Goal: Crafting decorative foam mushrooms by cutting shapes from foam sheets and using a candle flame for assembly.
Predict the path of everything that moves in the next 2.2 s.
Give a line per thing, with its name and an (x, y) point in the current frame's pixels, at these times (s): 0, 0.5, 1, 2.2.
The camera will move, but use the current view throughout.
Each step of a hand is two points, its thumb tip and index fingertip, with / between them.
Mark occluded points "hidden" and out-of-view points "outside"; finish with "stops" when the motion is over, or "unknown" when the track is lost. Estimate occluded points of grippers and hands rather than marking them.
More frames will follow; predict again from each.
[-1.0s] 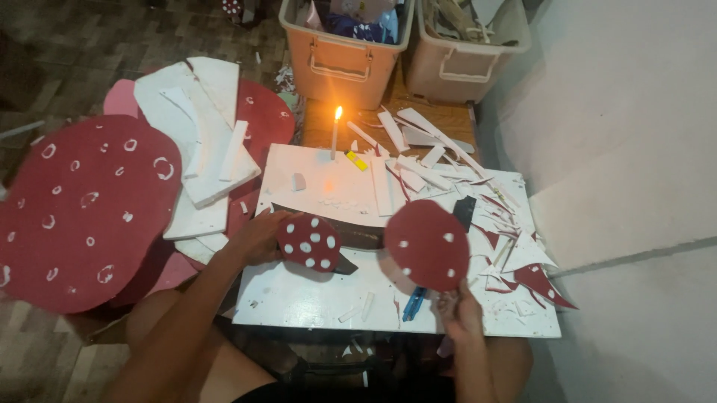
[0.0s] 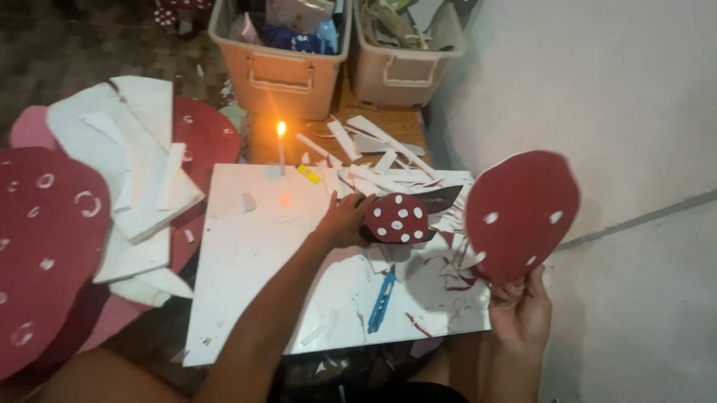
red foam mushroom cap with four white spots: (521, 216) (374, 234) (228, 282) (246, 281)
white glue stick: (318, 150) (318, 150) (318, 150) (296, 130)
left hand: (364, 248)/(372, 196) (261, 252)/(264, 238) (187, 308)/(183, 300) (207, 301)/(204, 291)
right hand: (540, 266)/(525, 257) (429, 263)/(419, 255) (316, 229)/(311, 229) (298, 138)/(296, 135)

